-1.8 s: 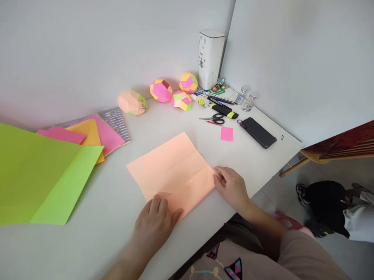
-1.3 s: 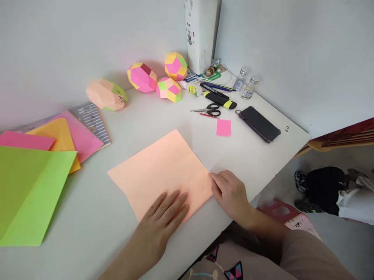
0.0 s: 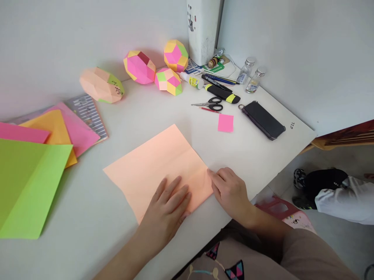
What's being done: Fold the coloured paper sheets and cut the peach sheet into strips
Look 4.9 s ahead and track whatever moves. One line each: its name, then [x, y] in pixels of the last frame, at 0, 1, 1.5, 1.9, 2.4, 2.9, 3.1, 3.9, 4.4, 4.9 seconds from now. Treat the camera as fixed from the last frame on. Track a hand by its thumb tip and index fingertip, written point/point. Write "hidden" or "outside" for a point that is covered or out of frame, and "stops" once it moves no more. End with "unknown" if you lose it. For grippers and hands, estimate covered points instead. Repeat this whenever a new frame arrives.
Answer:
peach paper sheet: [160, 174] [159, 178] [159, 178] [159, 178] [158, 177] [158, 181] [158, 180] [160, 181] stops
left hand: [184, 205]/[195, 194] [188, 211]/[198, 191] [186, 216]/[201, 198] [185, 211]/[199, 195] [190, 219]/[199, 197] [197, 203]/[196, 202] [196, 203]/[203, 195] [200, 214]/[215, 196] [200, 213]/[214, 197] [179, 229]/[186, 206]
right hand: [215, 177]/[207, 170] [216, 177]/[207, 169] [216, 177]/[206, 169] [216, 177]/[206, 169] [216, 176]/[206, 169] [215, 176]/[206, 169] [215, 176]/[205, 169] [204, 184]/[210, 166] [224, 176]/[222, 168] [214, 179]/[215, 165]

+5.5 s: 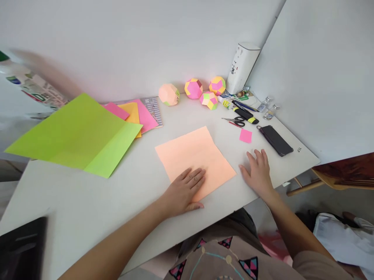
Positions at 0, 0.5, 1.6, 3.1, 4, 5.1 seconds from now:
peach paper sheet: [195, 163] [200, 154] stops
left hand: [204, 207]/[206, 179] [182, 190]/[182, 193] [173, 192]/[176, 197] [172, 195]/[176, 201] [168, 194]/[175, 201] [176, 186]/[180, 194]
right hand: [238, 166]/[240, 154] [202, 186]/[195, 187] [214, 187]/[211, 186] [242, 179]/[231, 178] [192, 206]/[187, 201] [231, 173]/[226, 167]

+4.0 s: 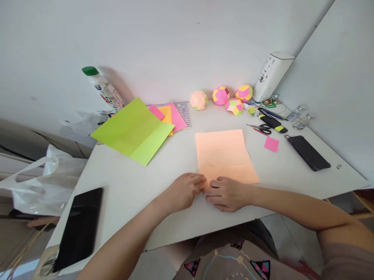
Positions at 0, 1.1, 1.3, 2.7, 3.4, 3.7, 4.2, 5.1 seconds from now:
peach paper sheet: [225, 158] [224, 159] [222, 159] [230, 174] [227, 172] [227, 167] [228, 169] [220, 169]
left hand: [192, 190]/[197, 198] [200, 184]/[203, 192] [204, 183]/[209, 167] [209, 202]/[224, 193] [213, 207]/[229, 198] [211, 181]/[201, 193] [207, 168]/[196, 181] [224, 199]/[224, 178]
right hand: [213, 205]/[208, 200] [254, 180]/[250, 173] [237, 185]/[233, 167] [259, 193]/[251, 187] [256, 197]/[247, 182] [256, 185]/[246, 180] [240, 157]/[239, 146] [216, 153]/[219, 157]

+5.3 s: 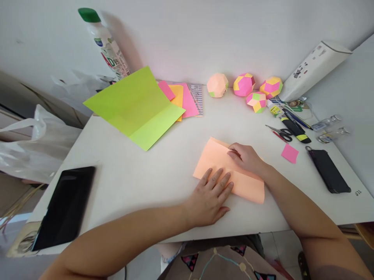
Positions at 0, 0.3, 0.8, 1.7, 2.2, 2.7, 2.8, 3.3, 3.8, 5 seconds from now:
left hand: [229, 210]/[232, 184] [229, 209]/[231, 183] [229, 212]/[229, 184] [228, 212]/[225, 183] [227, 213]/[223, 183] [227, 213]/[222, 182] [227, 212]/[222, 181] [223, 205]/[206, 177] [218, 200]/[202, 177] [214, 193]/[199, 188]
right hand: [230, 152]/[229, 154] [229, 149]/[222, 147] [231, 151]/[220, 149] stops

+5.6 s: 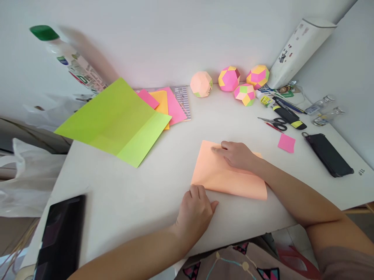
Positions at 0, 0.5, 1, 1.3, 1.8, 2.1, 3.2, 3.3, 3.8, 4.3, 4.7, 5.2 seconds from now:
peach paper sheet: [228, 171] [229, 171] [231, 172] [227, 179] [226, 187] [222, 188] [227, 194] stops
left hand: [212, 199]/[199, 200] [215, 201]/[207, 193] [205, 189]/[205, 197] [204, 202]/[208, 211] [220, 205]/[220, 209] [224, 211]/[228, 194] [227, 213]/[230, 186] [227, 213]/[230, 186] [227, 213]/[232, 187] [227, 213]/[234, 187] stops
right hand: [227, 153]/[214, 152] [227, 153]/[214, 151] [228, 150]/[217, 146] [269, 152]/[264, 145] [262, 187]/[254, 179] [259, 186]/[249, 178] [262, 194]/[277, 178] [263, 195]/[278, 179] [266, 194]/[274, 178] [269, 195]/[270, 179] [268, 197]/[274, 181] [269, 198]/[274, 182]

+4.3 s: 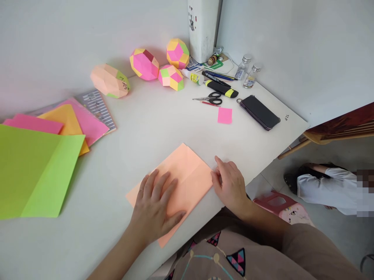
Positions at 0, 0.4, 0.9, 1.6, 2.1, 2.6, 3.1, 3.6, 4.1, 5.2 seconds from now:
peach paper sheet: [172, 191] [172, 191] [173, 191] [173, 192] [173, 192] [168, 176] [168, 174] [171, 166] [164, 158] [168, 160]
left hand: [183, 207]/[179, 180] [184, 207]/[179, 180] [185, 209]/[179, 180] [186, 213]/[178, 181] [187, 216]/[177, 182] [176, 198]/[170, 177] [167, 215]/[163, 178] [157, 202]/[154, 176] [128, 193]/[138, 202] [135, 199]/[138, 211]
right hand: [215, 171]/[213, 156] [216, 173]/[217, 156] [217, 173]/[218, 157] [216, 174]/[219, 158] [184, 208]/[186, 184] [199, 175]/[192, 167] [168, 199]/[165, 175] [207, 156]/[206, 142] [156, 183]/[161, 185] [162, 197]/[154, 201]

